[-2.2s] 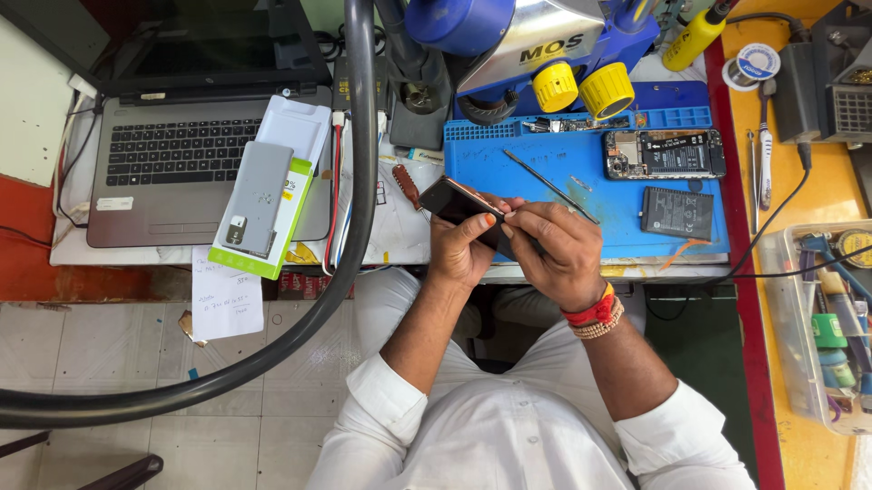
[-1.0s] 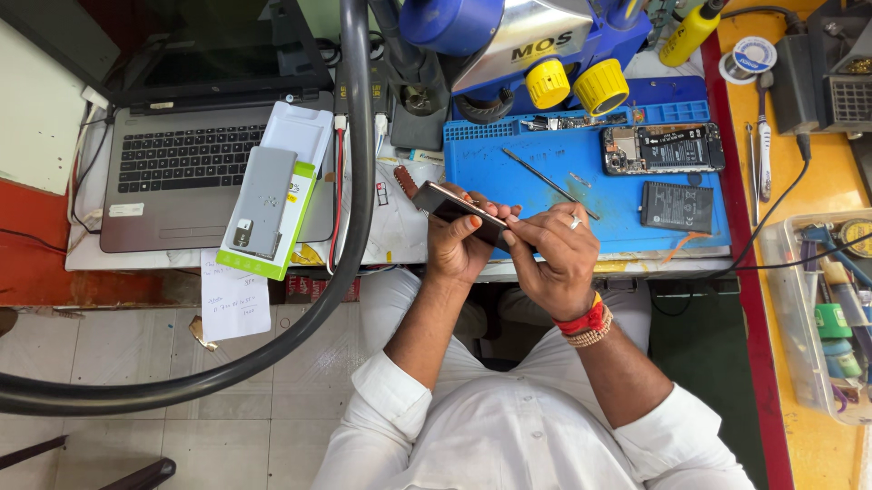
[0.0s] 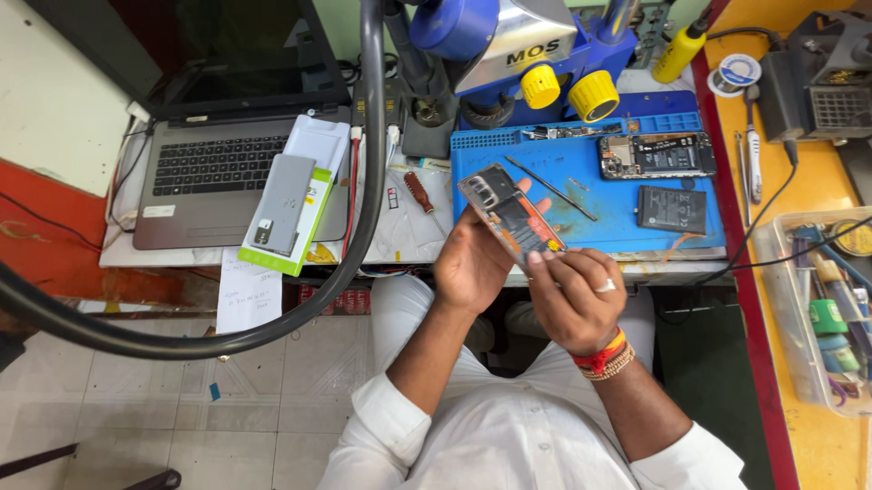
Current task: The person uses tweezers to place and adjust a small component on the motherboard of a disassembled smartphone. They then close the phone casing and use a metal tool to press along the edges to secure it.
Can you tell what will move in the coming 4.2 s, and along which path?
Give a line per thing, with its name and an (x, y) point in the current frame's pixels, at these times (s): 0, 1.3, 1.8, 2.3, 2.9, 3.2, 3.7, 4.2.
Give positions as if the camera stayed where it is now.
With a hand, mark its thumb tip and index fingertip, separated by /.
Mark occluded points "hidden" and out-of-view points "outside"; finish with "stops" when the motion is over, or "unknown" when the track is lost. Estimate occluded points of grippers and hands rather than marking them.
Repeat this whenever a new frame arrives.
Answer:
black smartphone with copper frame: (511, 215) (489, 253) (489, 253) (496, 240) (478, 246) (497, 227) (493, 215) (492, 205)
left hand: (458, 233)/(499, 178) (472, 245)/(483, 184) (475, 243)/(481, 187) (483, 239)/(504, 208) (459, 237)/(487, 216) (470, 208)/(467, 184) (481, 190)/(466, 162) (479, 184)/(468, 169)
right hand: (534, 259)/(532, 251) (511, 274)/(511, 260) (506, 278)/(508, 265) (515, 277)/(509, 263) (497, 272)/(518, 228) (512, 243)/(540, 213) (511, 234)/(515, 209) (509, 218)/(513, 200)

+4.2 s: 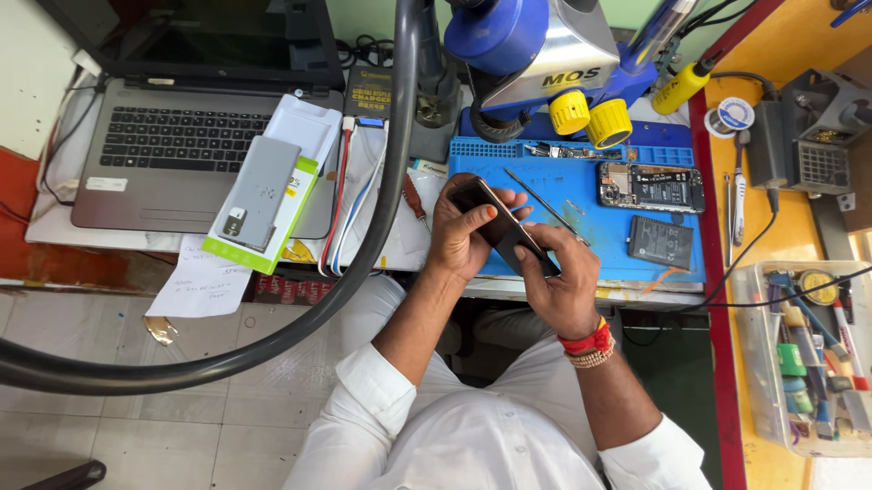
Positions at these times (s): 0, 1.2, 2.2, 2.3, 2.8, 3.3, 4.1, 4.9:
black smartphone with copper frame: (503, 229) (525, 213) (529, 215) (516, 209) (500, 221) (502, 223) (499, 218) (529, 209)
left hand: (493, 206)/(480, 186) (507, 178)/(510, 175) (528, 195)/(529, 181) (519, 189)/(530, 184) (500, 194)/(483, 180) (498, 194)/(481, 180) (498, 189)/(481, 177) (507, 191)/(503, 182)
right hand: (520, 245)/(528, 228) (561, 244)/(567, 223) (560, 243)/(564, 222) (538, 241)/(543, 214) (519, 237)/(530, 214) (562, 225)/(572, 212) (541, 239)/(553, 225) (558, 215)/(562, 206)

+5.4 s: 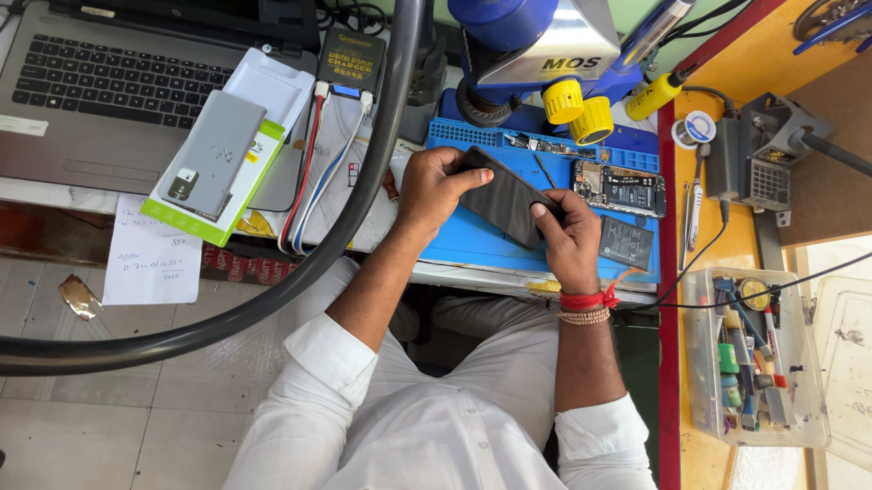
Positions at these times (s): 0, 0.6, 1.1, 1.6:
left hand: (496, 168)/(484, 173) (504, 172)/(497, 168) (501, 183)/(496, 165) (502, 184)/(498, 160)
right hand: (532, 205)/(534, 199) (538, 208)/(542, 201) (537, 214)/(545, 207) (536, 224)/(544, 220)

